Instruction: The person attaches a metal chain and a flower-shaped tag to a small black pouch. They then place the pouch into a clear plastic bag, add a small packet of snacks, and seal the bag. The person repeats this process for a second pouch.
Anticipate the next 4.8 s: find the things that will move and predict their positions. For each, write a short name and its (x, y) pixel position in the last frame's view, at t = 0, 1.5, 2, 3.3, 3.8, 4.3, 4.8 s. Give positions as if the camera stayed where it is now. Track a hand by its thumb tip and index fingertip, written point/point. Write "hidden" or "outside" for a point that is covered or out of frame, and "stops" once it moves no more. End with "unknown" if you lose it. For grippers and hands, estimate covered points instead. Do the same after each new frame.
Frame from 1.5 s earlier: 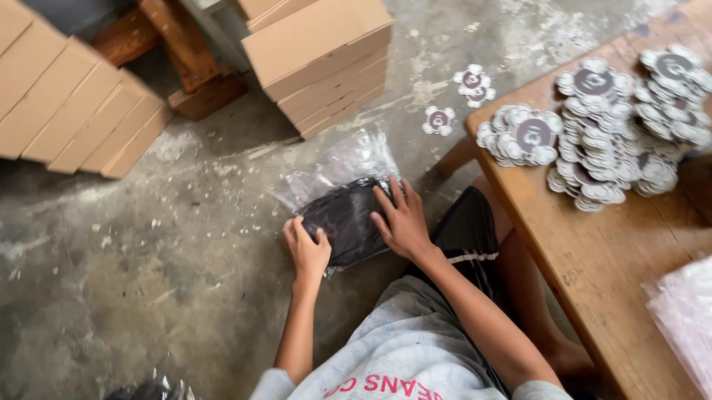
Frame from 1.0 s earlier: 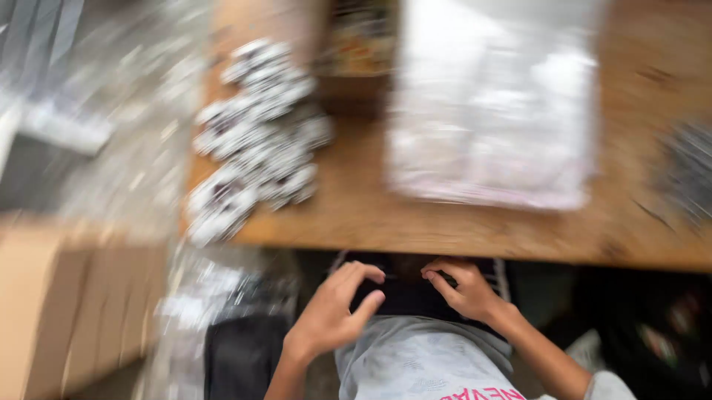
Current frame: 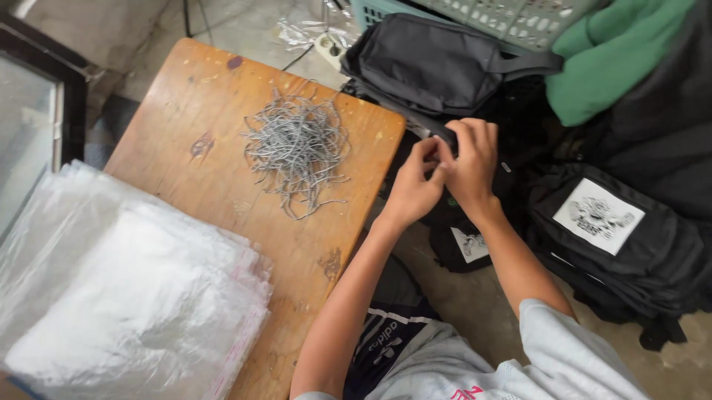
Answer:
black pouch with white printed patch: (436, 129) (109, 341) (135, 370) (122, 386) (115, 373) outside (99, 285)
left hand: (447, 161)/(434, 139) outside/(31, 395) outside outside outside outside outside
right hand: (439, 134)/(450, 128) (33, 302)/(41, 307) (40, 371)/(2, 364) (49, 355)/(86, 334) (77, 335)/(92, 306) (58, 360)/(6, 324) (93, 275)/(108, 266)

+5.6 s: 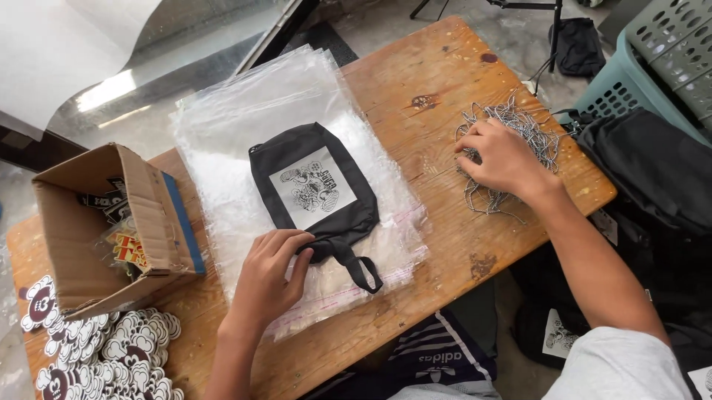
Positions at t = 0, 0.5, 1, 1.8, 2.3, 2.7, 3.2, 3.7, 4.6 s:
silver chain string: hidden (515, 89) (218, 331) hidden hidden hidden (297, 174) (298, 215) (304, 212)
flower-shaped maroon and white tag: hidden hidden hidden outside outside (202, 285) (255, 199) (278, 223) (293, 219)
left hand: (309, 251)/(315, 241) (293, 259)/(296, 247) outside outside outside (235, 323)/(153, 326) (256, 211)/(250, 198) (287, 222)/(287, 216) (294, 230)/(301, 215)
right hand: (461, 158)/(460, 154) (532, 50)/(535, 51) (227, 317)/(213, 338) outside outside (231, 310)/(221, 261) (320, 169)/(292, 166) (307, 211)/(306, 206) (310, 212)/(312, 212)

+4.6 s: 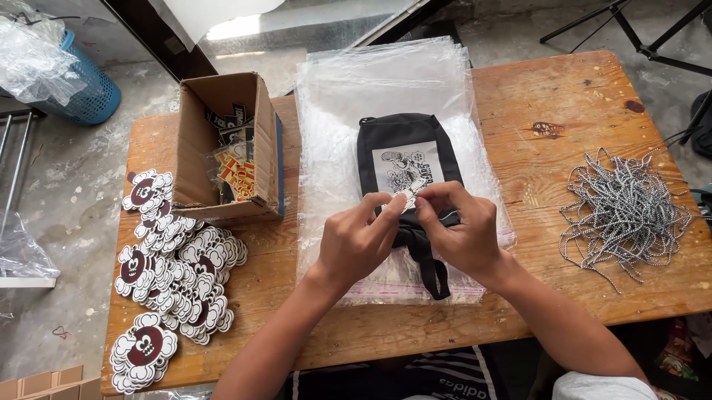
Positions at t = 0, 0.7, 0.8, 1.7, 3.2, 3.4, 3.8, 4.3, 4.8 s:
silver chain string: (412, 196) (429, 193) (437, 195) (428, 230) (419, 212) (415, 209) (412, 206) (406, 206) (405, 205)
flower-shaped maroon and white tag: (405, 198) (411, 208) (414, 216) (485, 192) (446, 238) stops
left hand: (393, 209)/(407, 198) (393, 214)/(407, 210) (397, 221)/(414, 215) (411, 231)/(420, 224) (412, 210)/(412, 215) (409, 214)/(407, 208) stops
right hand: (418, 197)/(419, 199) (437, 188)/(430, 187) (451, 176)/(445, 173) (440, 235)/(440, 232) (425, 208)/(417, 183) (421, 205)/(431, 196) (420, 197)/(419, 190) (407, 203)/(405, 201) (407, 202)/(406, 198)

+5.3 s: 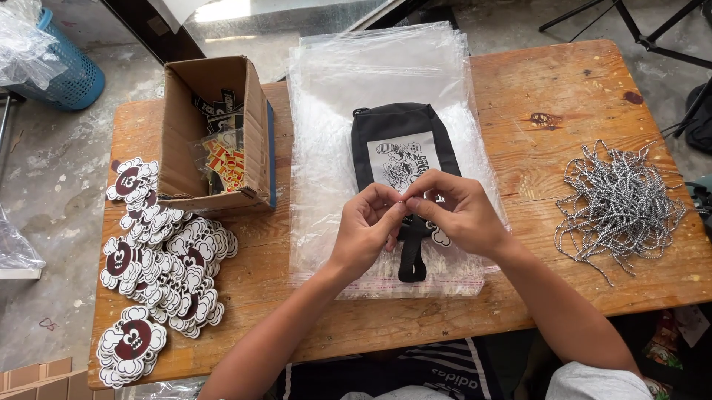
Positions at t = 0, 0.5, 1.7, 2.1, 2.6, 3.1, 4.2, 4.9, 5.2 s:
silver chain string: (404, 202) (407, 210) (412, 210) (406, 212) (406, 206) (407, 214) (410, 206) (419, 216) (419, 219)
flower-shaped maroon and white tag: (441, 234) hidden (439, 230) (443, 214) (438, 217) (433, 219) (441, 213) (436, 227) (440, 225)
left hand: (404, 205)/(402, 202) (402, 207)/(410, 204) (410, 209)/(413, 205) (401, 206)/(405, 209) (400, 210)/(404, 216) (404, 213)/(406, 212) (403, 206)/(409, 207) (412, 213)/(409, 213) (412, 217)/(410, 218)
right hand: (407, 200)/(402, 197) (416, 201)/(410, 206) (417, 203)/(413, 211) (409, 207)/(405, 203) (403, 213)/(407, 213) (409, 207)/(410, 213) (418, 199)/(417, 199) (427, 203)/(426, 215) (425, 215)/(424, 213)

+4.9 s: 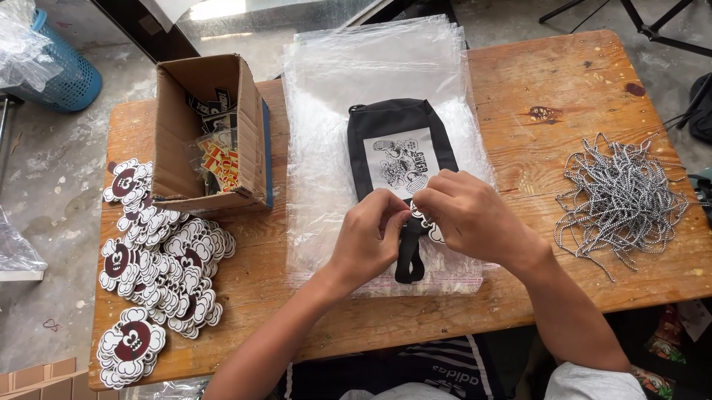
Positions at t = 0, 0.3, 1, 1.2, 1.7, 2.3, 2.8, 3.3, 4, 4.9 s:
black pouch with white printed patch: (400, 159) (400, 159) (400, 159) (400, 159) (400, 166) (439, 193) (450, 242) (485, 293) (507, 338) (462, 272)
silver chain string: (415, 213) (415, 217) (399, 221) (399, 221) (407, 212) (434, 232) (466, 308) (507, 339) (565, 399) (478, 311)
flower-shaped maroon and white tag: (432, 224) (436, 222) (429, 207) (418, 196) (414, 177) (421, 200) (443, 254) (479, 306) (510, 353) (460, 275)
clear plastic bag: (382, 156) (382, 156) (382, 156) (382, 156) (382, 156) (382, 156) (382, 156) (382, 156) (385, 172) (410, 197)
left hand: (409, 210)/(405, 211) (409, 214)/(406, 216) (388, 203)/(379, 188) (379, 199)/(364, 174) (371, 187)/(339, 165) (399, 202)/(345, 178) (447, 250)/(429, 241) (365, 273)/(366, 252) (390, 243)/(386, 248) (425, 275)/(430, 267)
right hand: (423, 200)/(422, 213) (422, 212)/(420, 210) (433, 232)/(423, 213) (420, 221)/(406, 207) (444, 176)/(454, 147) (499, 181)/(511, 161) (553, 295)/(515, 249) (512, 319)/(521, 306) (578, 369)/(556, 321) (496, 300)/(492, 271)

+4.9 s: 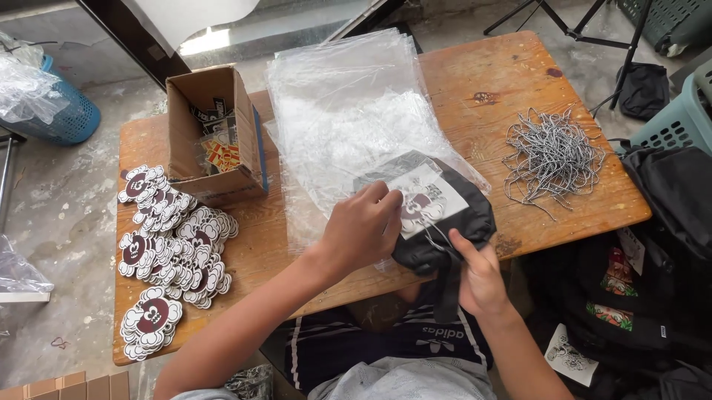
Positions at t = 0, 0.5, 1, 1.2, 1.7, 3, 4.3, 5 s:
black pouch with white printed patch: (423, 207) (402, 161) (404, 154) (399, 137) stops
silver chain string: (439, 238) (423, 206) (408, 178) hidden hidden (394, 179) hidden hidden
flower-shaped maroon and white tag: (421, 208) (394, 158) (394, 152) (388, 134) (384, 140) (387, 145) hidden hidden
clear plastic bag: (378, 161) (387, 160) (393, 162) (397, 161) (403, 172) (395, 179) stops
left hand: (394, 212)/(397, 206) (395, 208)/(400, 204) (386, 208)/(392, 206) (392, 217)/(394, 215) (367, 246)/(357, 215) (359, 241)/(338, 226) (235, 189)/(242, 169) (256, 198)/(257, 181)
right hand: (454, 230)/(449, 210) (414, 196)/(412, 180) (419, 183)/(417, 173) (421, 163)/(420, 151) (450, 170)/(414, 171) (453, 252)/(455, 247) (206, 111)/(223, 113) (228, 123)/(230, 125)

